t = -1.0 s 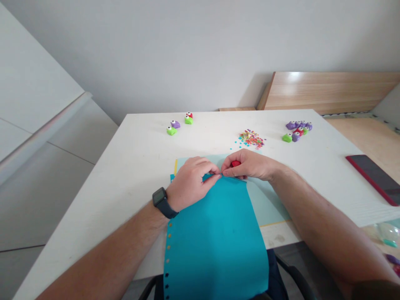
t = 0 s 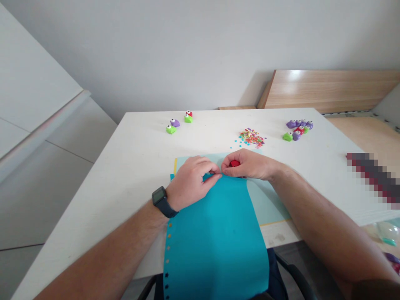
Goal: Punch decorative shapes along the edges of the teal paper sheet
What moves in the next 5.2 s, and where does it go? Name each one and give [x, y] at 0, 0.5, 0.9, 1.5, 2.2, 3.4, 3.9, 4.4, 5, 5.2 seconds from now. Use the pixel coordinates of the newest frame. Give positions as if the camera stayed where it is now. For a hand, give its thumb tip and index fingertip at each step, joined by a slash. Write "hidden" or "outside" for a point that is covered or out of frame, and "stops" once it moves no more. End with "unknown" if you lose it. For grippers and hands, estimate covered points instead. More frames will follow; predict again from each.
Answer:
small red craft punch: [235, 164] [235, 164] [234, 165] [234, 165] [247, 144] [226, 155] [224, 158] stops
left hand: [219, 176]/[218, 177] [220, 176]/[218, 177] [220, 176]/[218, 177] [220, 176]/[218, 177] [220, 174]/[220, 175] [215, 169]/[216, 172] stops
right hand: [224, 174]/[224, 176] [225, 174]/[224, 176] [225, 174]/[225, 177] [225, 174]/[224, 177] [238, 148]/[239, 150] [222, 160]/[219, 152] [220, 163]/[217, 158] [221, 161]/[215, 158] [220, 164]/[215, 158] [221, 165]/[215, 158]

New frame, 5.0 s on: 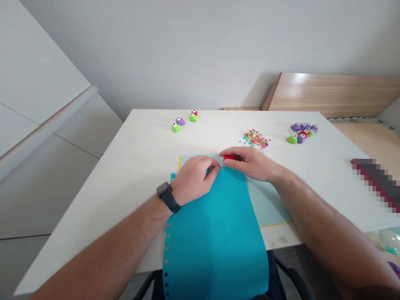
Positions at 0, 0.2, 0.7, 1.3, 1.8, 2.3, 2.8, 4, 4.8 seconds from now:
right hand: [225, 163]/[219, 157] [225, 164]/[219, 158] [224, 162]/[219, 158] [225, 170]/[219, 165] [227, 174]/[221, 167] [226, 172]/[223, 168] [226, 171]/[222, 169] [226, 172]/[221, 167] [229, 170]/[222, 165]

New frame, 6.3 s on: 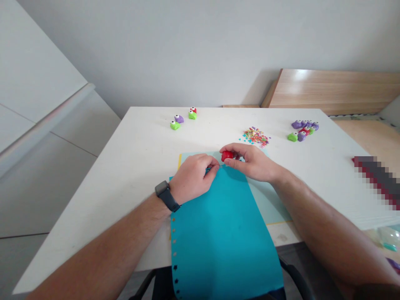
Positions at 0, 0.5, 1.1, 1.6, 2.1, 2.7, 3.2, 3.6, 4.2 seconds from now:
small red craft punch: [227, 156] [233, 150] [240, 158] [240, 158] [239, 158] [239, 159] stops
right hand: [227, 162]/[222, 156] [231, 152]/[226, 146] [233, 163]/[225, 161] [234, 164]/[226, 162] [235, 165]/[226, 160] [230, 166]/[228, 166] [228, 166]/[228, 168] [228, 168]/[228, 170] [228, 170]/[229, 171]

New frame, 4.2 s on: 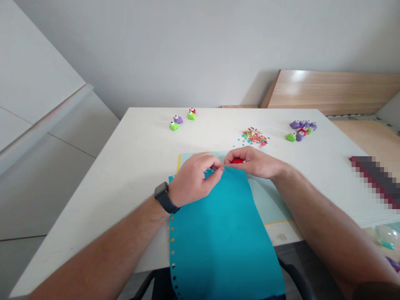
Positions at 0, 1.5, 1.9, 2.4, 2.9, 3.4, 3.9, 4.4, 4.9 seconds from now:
small red craft punch: [238, 162] [259, 139] [261, 138] [242, 146] [227, 155] stops
right hand: [228, 170]/[228, 171] [253, 139]/[253, 142] [256, 138]/[255, 141] [241, 147]/[234, 143] [227, 156]/[220, 150] [226, 162]/[219, 153] [226, 160]/[219, 151] [227, 159]/[220, 150] [227, 162]/[219, 154]

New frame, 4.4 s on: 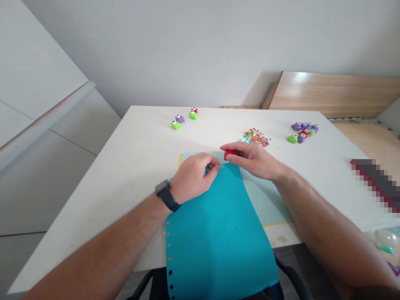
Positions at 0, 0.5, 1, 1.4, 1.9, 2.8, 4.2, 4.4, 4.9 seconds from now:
right hand: [228, 159]/[221, 150] [228, 162]/[220, 154] [228, 162]/[221, 154] [228, 163]/[220, 155] [229, 162]/[220, 154] [228, 162]/[219, 154] [227, 163]/[221, 156] [227, 164]/[221, 157] [228, 167]/[222, 160]

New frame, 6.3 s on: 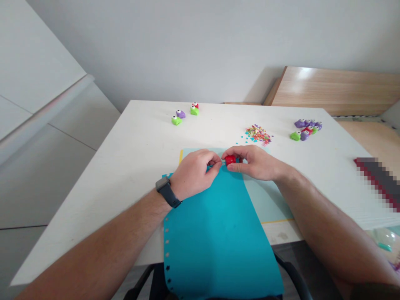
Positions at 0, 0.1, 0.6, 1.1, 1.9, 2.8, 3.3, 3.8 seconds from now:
small red craft punch: [231, 160] [231, 160] [230, 160] [230, 161] [236, 144] [246, 140] [246, 137] [246, 136]
right hand: [229, 168]/[223, 162] [228, 168]/[223, 163] [229, 168]/[224, 163] [228, 168]/[223, 164] [233, 148]/[229, 141] [243, 130]/[242, 139] [244, 129]/[242, 138] [242, 139]/[242, 132]

